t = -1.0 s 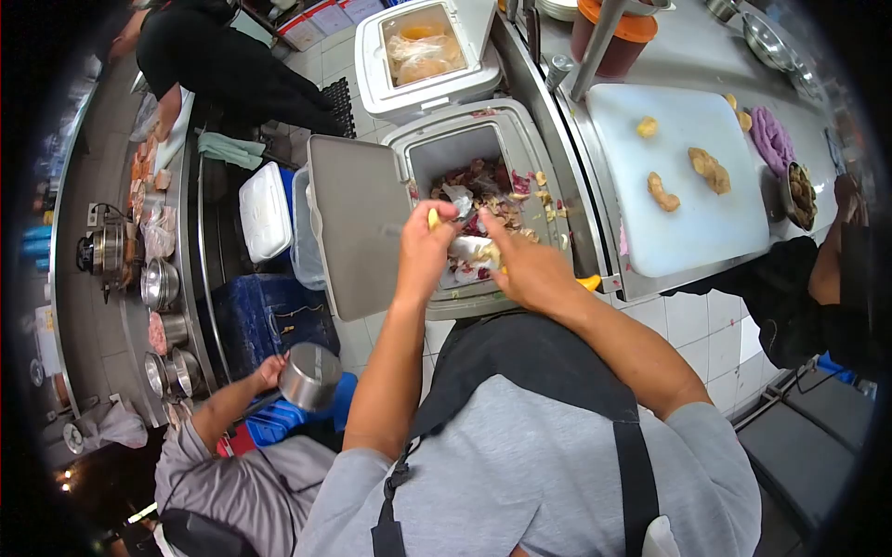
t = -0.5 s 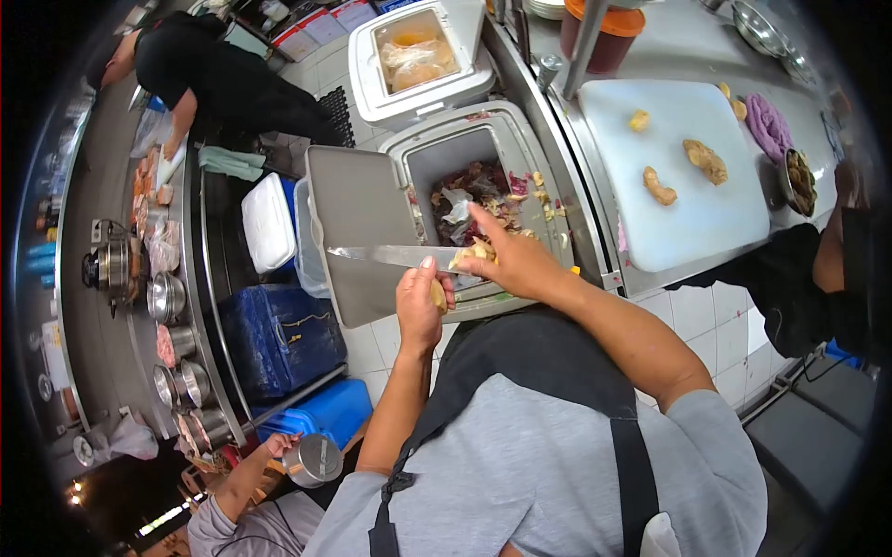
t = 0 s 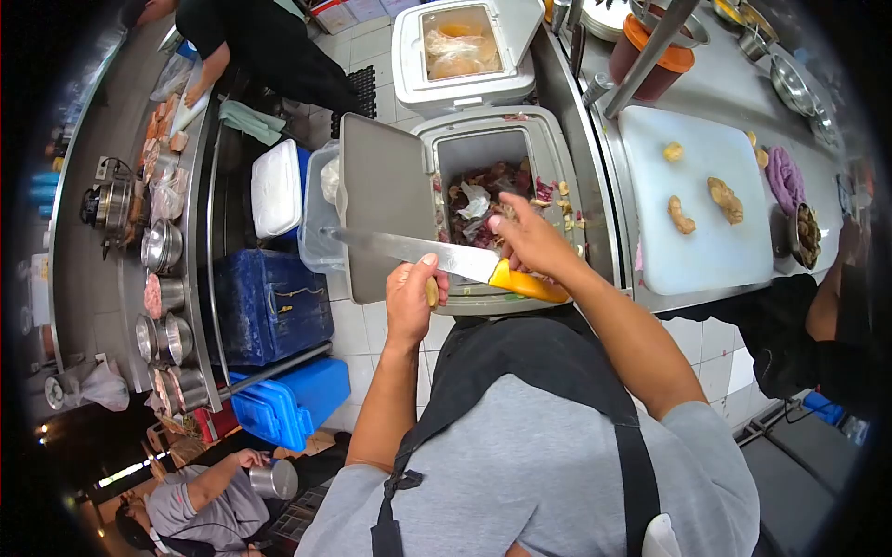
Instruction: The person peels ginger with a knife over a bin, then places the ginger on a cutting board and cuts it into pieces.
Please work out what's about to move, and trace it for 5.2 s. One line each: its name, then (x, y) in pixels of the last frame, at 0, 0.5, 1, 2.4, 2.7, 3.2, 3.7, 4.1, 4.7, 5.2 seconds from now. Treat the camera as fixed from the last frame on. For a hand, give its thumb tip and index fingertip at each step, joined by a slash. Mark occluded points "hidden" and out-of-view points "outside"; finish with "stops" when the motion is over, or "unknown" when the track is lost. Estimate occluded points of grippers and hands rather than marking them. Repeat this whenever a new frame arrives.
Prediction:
yellow-handled knife: (454, 259) (543, 250) (600, 268) (703, 256) (689, 275) (676, 252) (664, 230) (655, 260) (473, 231) (451, 273)
long peeled ginger piece: (432, 291) (529, 195) hidden (686, 178) stops
thick ginger root piece: (725, 199) (725, 199) (725, 199) (672, 237) (676, 235) (674, 232) (664, 241) (543, 257) (433, 255) (458, 249)
left hand: (428, 257)/(437, 275) (551, 211)/(546, 184) (699, 194)/(707, 179) (659, 249)/(667, 221) (663, 246)/(669, 222) (662, 244)/(670, 221) (659, 251)/(671, 228) (528, 254)/(553, 240) (412, 244)/(430, 232) (438, 238)/(458, 232)
right hand: (487, 227)/(505, 198) (552, 286)/(553, 257) (608, 310)/(605, 271) (702, 315)/(713, 294) (695, 327)/(703, 307) (682, 293)/(688, 294) (670, 269)/(675, 269) (652, 286)/(667, 253) (470, 271)/(479, 210) (477, 303)/(486, 243)

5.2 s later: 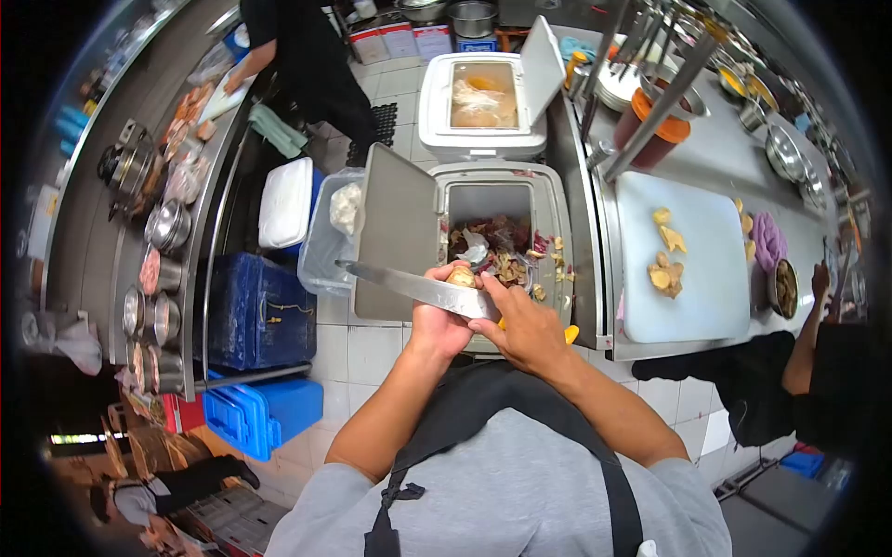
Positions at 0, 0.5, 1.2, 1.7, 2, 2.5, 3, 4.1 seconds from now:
yellow-handled knife: (454, 297) (476, 291) (464, 300) (466, 301) (465, 308) (488, 266) (450, 305) (468, 283)
thick ginger root piece: (461, 278) (462, 268) (436, 272) (450, 281) (448, 283) (469, 307) (454, 283) (448, 286)
left hand: (446, 266)/(464, 263) (448, 253)/(469, 267) (425, 261)/(441, 270) (440, 271)/(452, 279) (436, 272)/(448, 281) (463, 280)/(472, 291) (443, 263)/(465, 270) (433, 260)/(453, 266)
right hand: (473, 327)/(488, 275) (492, 320)/(511, 273) (489, 324)/(503, 280) (482, 321)/(496, 279) (482, 329)/(495, 284) (499, 282)/(499, 279) (469, 330)/(479, 275) (489, 309)/(509, 270)

